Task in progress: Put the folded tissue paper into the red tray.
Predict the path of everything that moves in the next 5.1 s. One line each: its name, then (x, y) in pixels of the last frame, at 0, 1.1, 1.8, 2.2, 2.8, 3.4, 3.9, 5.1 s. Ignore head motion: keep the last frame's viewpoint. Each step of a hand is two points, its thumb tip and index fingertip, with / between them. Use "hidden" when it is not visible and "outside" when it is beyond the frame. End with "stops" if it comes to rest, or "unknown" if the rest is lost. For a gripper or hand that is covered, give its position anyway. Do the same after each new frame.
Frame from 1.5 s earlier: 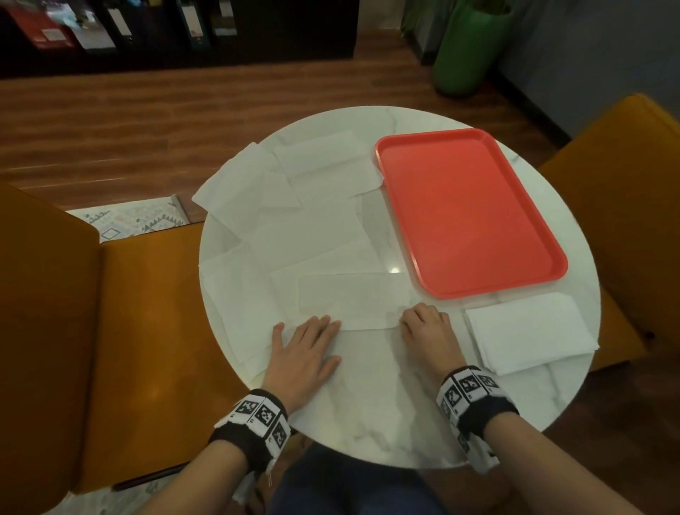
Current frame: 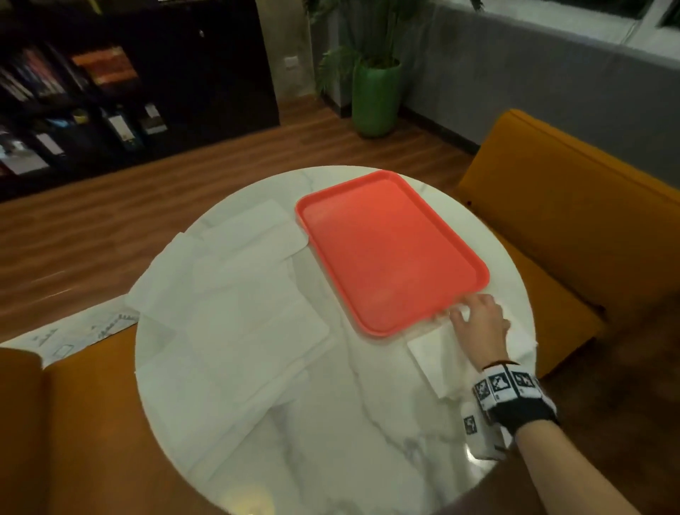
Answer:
white tissue paper: (266, 331) (266, 331) (281, 339) (303, 367) (303, 400) (305, 376) (303, 367) (323, 394)

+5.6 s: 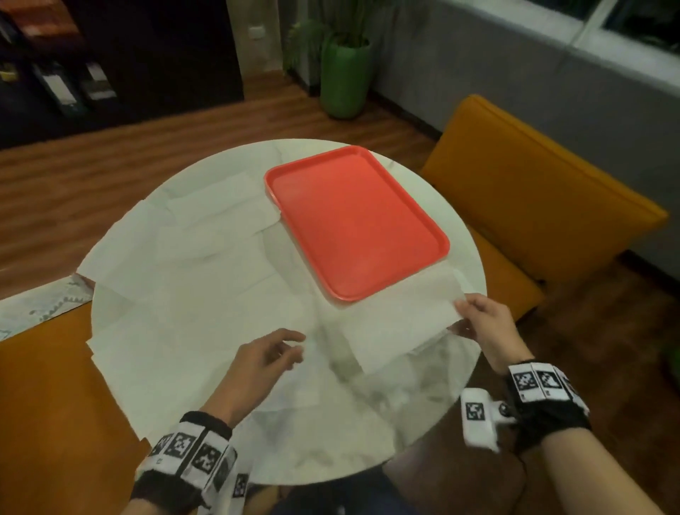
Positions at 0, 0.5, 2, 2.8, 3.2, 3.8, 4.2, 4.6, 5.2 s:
white tissue paper: (255, 350) (255, 350) (275, 335) (278, 367) (271, 375) (281, 376) (285, 373) (318, 335) (370, 322)

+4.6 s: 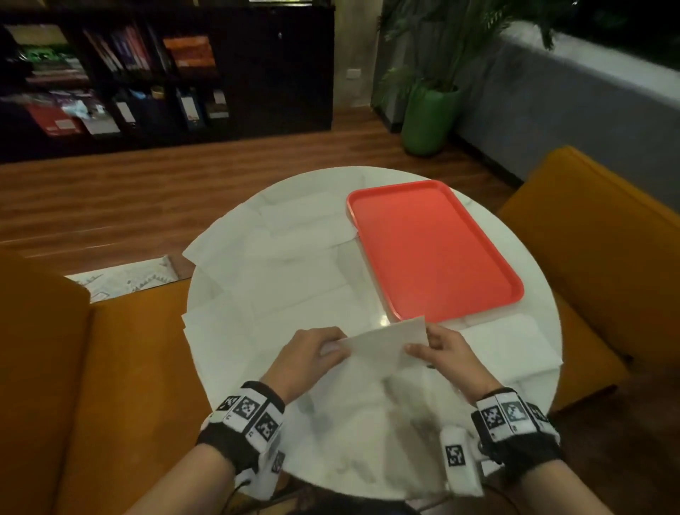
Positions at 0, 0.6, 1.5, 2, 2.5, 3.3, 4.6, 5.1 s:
white tissue paper: (377, 350) (433, 350) (501, 350) stops
white tissue paper: (303, 308) (303, 308) (303, 308) hidden hidden (330, 373) (314, 364) (320, 365)

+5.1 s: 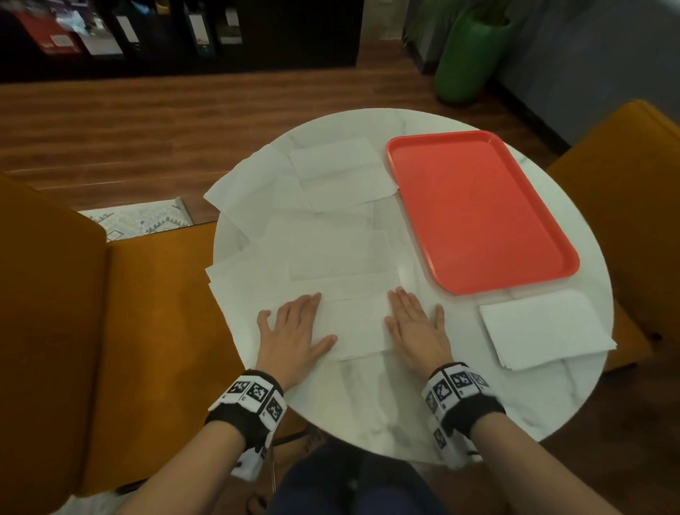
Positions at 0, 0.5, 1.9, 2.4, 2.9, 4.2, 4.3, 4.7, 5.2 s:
white tissue paper: (356, 327) (360, 325) hidden (564, 325) stops
white tissue paper: hidden hidden (342, 272) (342, 272) hidden (521, 342) (499, 358) (477, 356) (462, 355)
left hand: (333, 335)/(315, 295) (338, 318)/(331, 290) unknown
right hand: (390, 315)/(392, 289) (395, 316)/(384, 277) unknown

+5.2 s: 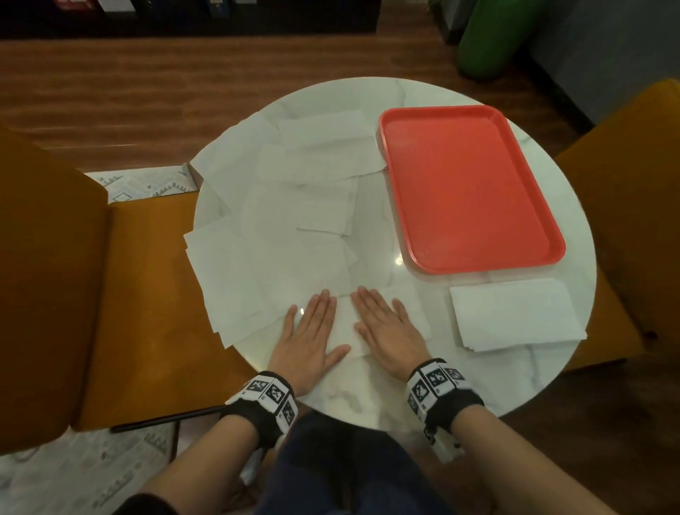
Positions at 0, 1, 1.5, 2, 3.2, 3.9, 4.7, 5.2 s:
white tissue paper: (363, 321) (404, 310) (499, 304) hidden (508, 315) stops
white tissue paper: (255, 271) (255, 271) (255, 271) (255, 271) (278, 260) (336, 250) (329, 316) (325, 284)
left hand: (346, 342)/(328, 306) (386, 300)/(387, 299) (331, 306)/(336, 295) unknown
right hand: (359, 323)/(357, 293) (430, 296)/(432, 280) (571, 308)/(568, 305) unknown

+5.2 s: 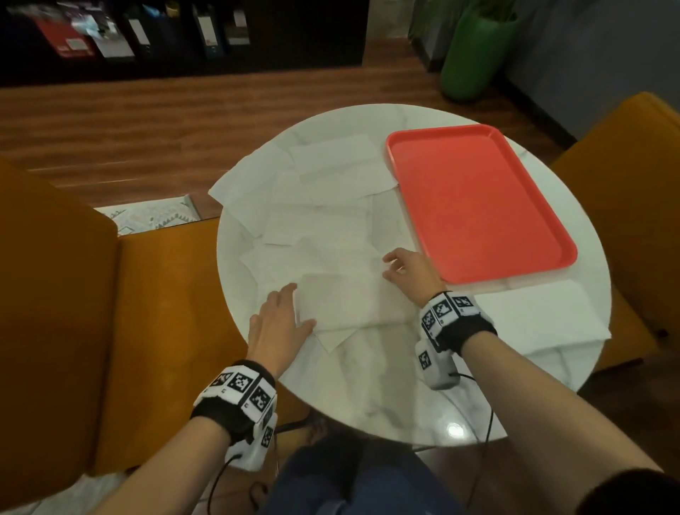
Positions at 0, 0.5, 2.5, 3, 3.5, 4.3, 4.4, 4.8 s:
white tissue paper: (351, 301) (348, 312) hidden (563, 310) stops
white tissue paper: hidden hidden (339, 292) (339, 292) (346, 285) (360, 271) (372, 271) (374, 256)
left hand: (314, 317)/(296, 286) (345, 361)/(327, 317) unknown
right hand: (386, 272)/(385, 262) (358, 352)/(350, 320) unknown

